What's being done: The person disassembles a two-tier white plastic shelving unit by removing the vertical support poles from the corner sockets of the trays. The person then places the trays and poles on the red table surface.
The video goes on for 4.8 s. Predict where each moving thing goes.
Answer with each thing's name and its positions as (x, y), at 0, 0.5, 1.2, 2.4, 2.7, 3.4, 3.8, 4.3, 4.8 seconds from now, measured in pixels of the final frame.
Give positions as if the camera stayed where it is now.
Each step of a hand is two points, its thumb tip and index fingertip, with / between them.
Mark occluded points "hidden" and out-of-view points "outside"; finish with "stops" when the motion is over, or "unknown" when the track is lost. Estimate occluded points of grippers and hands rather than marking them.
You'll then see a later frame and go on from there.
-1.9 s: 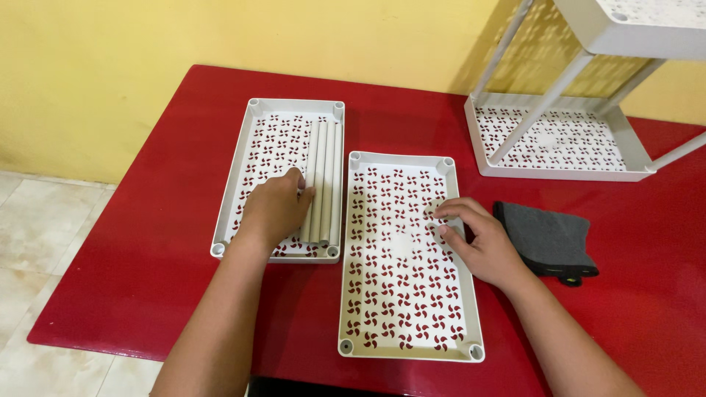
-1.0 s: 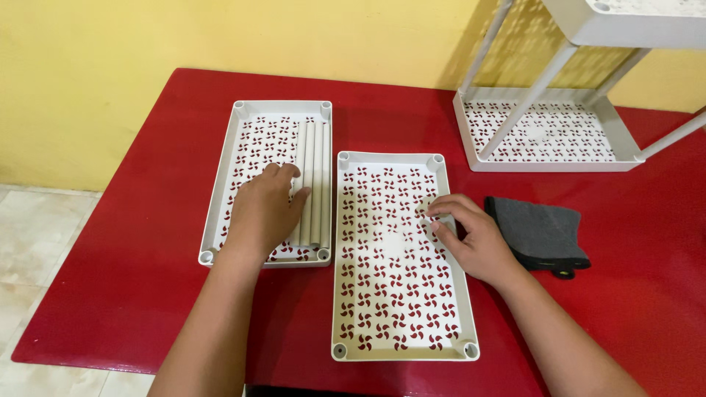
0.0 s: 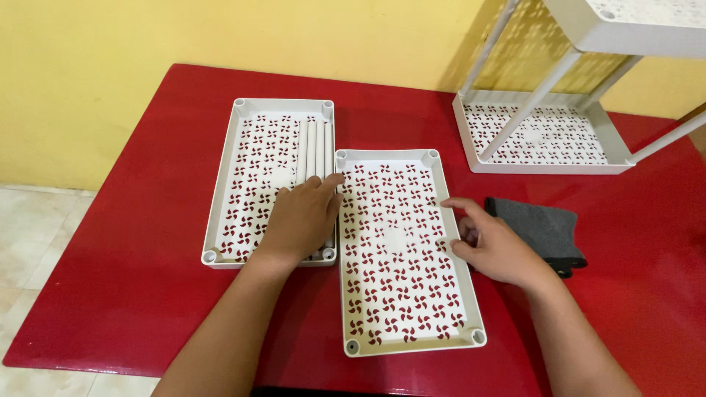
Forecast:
white perforated plastic tray: (404, 249) (410, 214) (395, 178) (385, 126) (399, 118) (415, 112) stops
white perforated tray holding poles: (274, 180) (268, 182) (233, 176) (213, 181) (230, 174) (245, 173) (249, 164) stops
white perforated plastic shelf tray: (642, 19) (642, 19) (642, 19) (642, 19) (642, 19) (642, 19) (642, 19) outside outside
white perforated plastic base tray: (539, 133) (539, 133) (539, 133) (539, 133) (539, 133) (539, 133) (547, 121) (568, 152) (572, 193)
white plastic support pole: (489, 46) (489, 46) (489, 46) (489, 46) (489, 46) (489, 46) (489, 46) (531, 62) (532, 108)
white plastic support pole: (531, 104) (531, 104) (531, 104) (531, 104) (531, 104) (531, 104) (531, 104) (607, 150) (622, 217)
left hand: (338, 196)/(339, 179) (331, 204)/(321, 176) (302, 191)/(293, 172) (283, 187)/(272, 172) (293, 184)/(286, 165) (302, 190)/(294, 159) (330, 190)/(327, 164) (341, 195)/(343, 173) (348, 197)/(350, 177)
right hand: (451, 246)/(444, 203) (454, 195)/(445, 165) (391, 253)/(381, 223) (435, 176)/(428, 170) (447, 155)/(448, 152) (547, 211)/(542, 196) (493, 170)/(502, 143) (520, 200)/(538, 196) (527, 248)/(535, 248)

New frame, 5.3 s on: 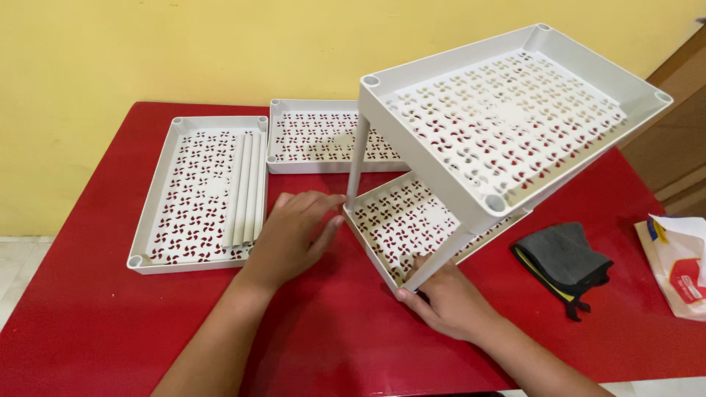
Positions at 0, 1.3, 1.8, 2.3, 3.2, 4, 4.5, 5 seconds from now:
white perforated plastic shelf tray: (510, 119) (478, 90) (481, 92) (484, 91) (511, 97) (499, 116) (497, 115) (487, 110)
white perforated plastic base tray: (425, 226) (402, 214) (402, 214) (402, 214) (416, 209) (408, 225) (408, 225) (393, 221)
white plastic support pole: (357, 157) (323, 117) (323, 117) (323, 117) (356, 119) (348, 159) (350, 159) (329, 143)
white plastic support pole: (439, 258) (362, 190) (355, 183) (360, 179) (337, 235) stops
left hand: (340, 221)/(344, 198) (370, 184)/(383, 175) (356, 174)/(375, 169) (364, 174)/(379, 186) (354, 134)/(340, 117) (362, 141)/(376, 135) (369, 143)/(377, 141) (343, 120)/(345, 120)
right hand: (400, 294)/(408, 289) (404, 180)/(407, 160) (385, 170)/(381, 131) (391, 166)/(394, 123) (513, 177)/(525, 188) (505, 230)/(513, 228) (501, 228)/(512, 224) (596, 147)/(576, 126)

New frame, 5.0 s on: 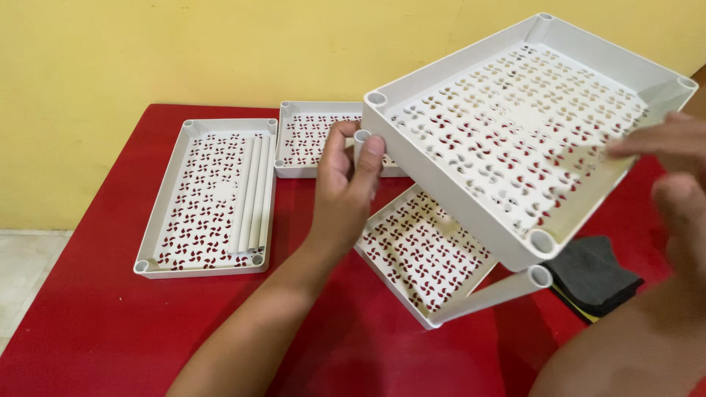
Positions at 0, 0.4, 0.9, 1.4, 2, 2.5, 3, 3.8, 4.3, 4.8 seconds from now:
white perforated plastic shelf tray: (524, 130) (474, 123) (478, 132) (489, 132) (488, 120) (490, 123) (466, 122) (450, 144) (465, 134) (321, 43)
white perforated plastic base tray: (428, 248) (422, 235) (455, 239) stops
white plastic support pole: (361, 163) (313, 155) (331, 158) stops
left hand: (376, 141)/(376, 140) (303, 94)/(311, 95) (407, 248)/(395, 205) (423, 224)/(416, 211) (424, 201)/(418, 194) (422, 190)/(415, 186) (363, 170)/(361, 166) (308, 168)/(305, 169) (303, 159)/(299, 154) (219, 109)/(223, 100)
right hand: (655, 178)/(628, 153) (674, 123)/(657, 95) (650, 168)/(633, 161) (664, 164)/(625, 160) (675, 142)/(621, 163) (691, 150)/(629, 191) outside/(661, 161) (605, 123)/(568, 131) (601, 112)/(570, 121) (650, 124)/(610, 126)

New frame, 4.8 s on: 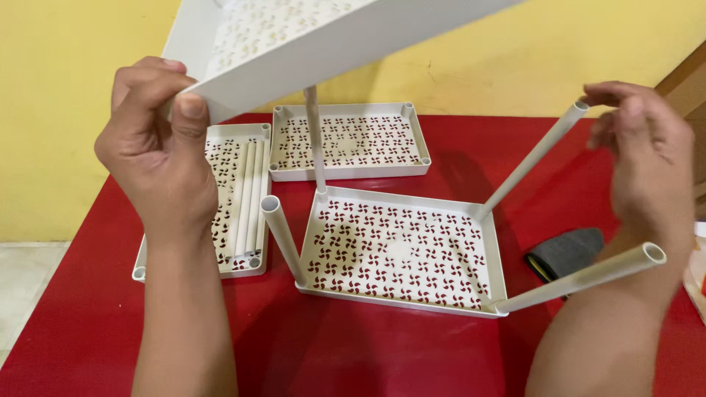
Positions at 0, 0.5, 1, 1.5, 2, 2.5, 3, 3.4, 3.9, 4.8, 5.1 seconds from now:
white perforated plastic shelf tray: (303, 33) (239, 37) (319, 84) (362, 130) (357, 141) (349, 134) (353, 131) (352, 131) (343, 133) stops
white plastic support pole: (316, 138) (316, 138) (316, 138) (316, 138) (316, 138) (316, 138) (316, 138) (316, 138) (291, 153) (301, 152) (294, 157)
left hand: (203, 99)/(208, 91) (185, 90)/(187, 91) (247, 122)/(243, 120) (299, 165)/(302, 155) (295, 177)/(292, 170) (291, 174)/(291, 166) (276, 173)/(267, 131) (273, 172)/(267, 139) (310, 198)/(310, 183) (324, 199)/(318, 186) (322, 150)/(334, 152)
right hand: (626, 107)/(589, 110) (654, 251)/(606, 194) (587, 275)/(603, 239) (589, 238)/(607, 197) (586, 226)/(607, 186) (588, 224)/(608, 187) (589, 230)/(595, 219) (595, 228)/(603, 217) (578, 206)/(606, 178) (340, 249)/(340, 191) (338, 260)/(334, 196)

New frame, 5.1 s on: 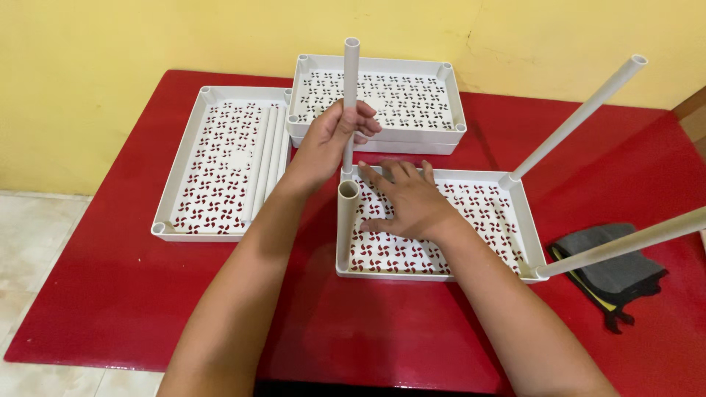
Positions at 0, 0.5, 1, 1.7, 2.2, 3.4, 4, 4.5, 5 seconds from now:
white plastic support pole: (350, 107) (349, 106) (348, 107) (345, 107) (346, 105) (345, 107) (344, 103) (313, 92) (219, 91)
left hand: (358, 115)/(368, 119) (367, 88)/(356, 131) (366, 132)/(363, 132) (360, 150)/(350, 140) (350, 159)/(354, 147) (347, 165)/(354, 157) (352, 165)/(343, 155) (349, 150)/(330, 143) (241, 162)/(219, 157)

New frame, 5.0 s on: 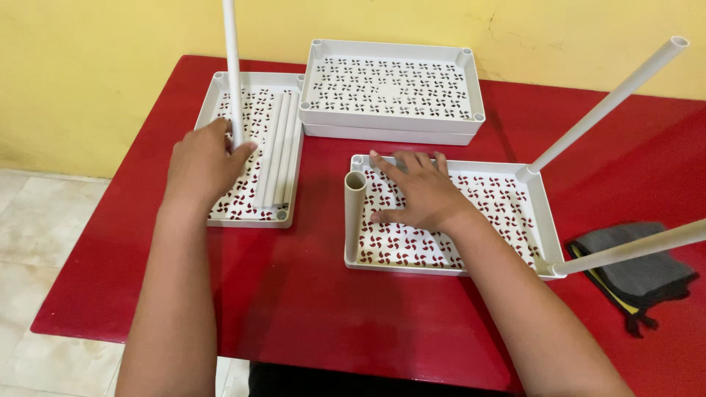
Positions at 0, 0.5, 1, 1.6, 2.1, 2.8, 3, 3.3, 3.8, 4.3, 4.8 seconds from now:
white plastic support pole: (234, 75) (251, 148) stops
white plastic support pole: (353, 217) (353, 217) (353, 217) (337, 202) (338, 197) (336, 201) (338, 202) (339, 199) (330, 198) (337, 196) (332, 202)
left hand: (256, 148)/(234, 143) (245, 178)/(235, 167) (248, 163)/(239, 147) (348, 256)/(346, 234) (343, 251)/(339, 237) (355, 235)/(353, 235) (363, 216)/(371, 226) (372, 206)/(361, 231) (346, 186)/(364, 203) (343, 244)/(365, 222) (343, 247)/(346, 232)
right hand: (371, 224)/(372, 155) (372, 224)/(371, 156) (370, 223)/(370, 155) (363, 245)/(351, 186) (363, 268)/(336, 208) (362, 269)/(343, 219) (362, 268)/(341, 216) (357, 266)/(337, 211) (364, 259)/(339, 220) (358, 267)/(338, 223) (358, 271)/(335, 228)

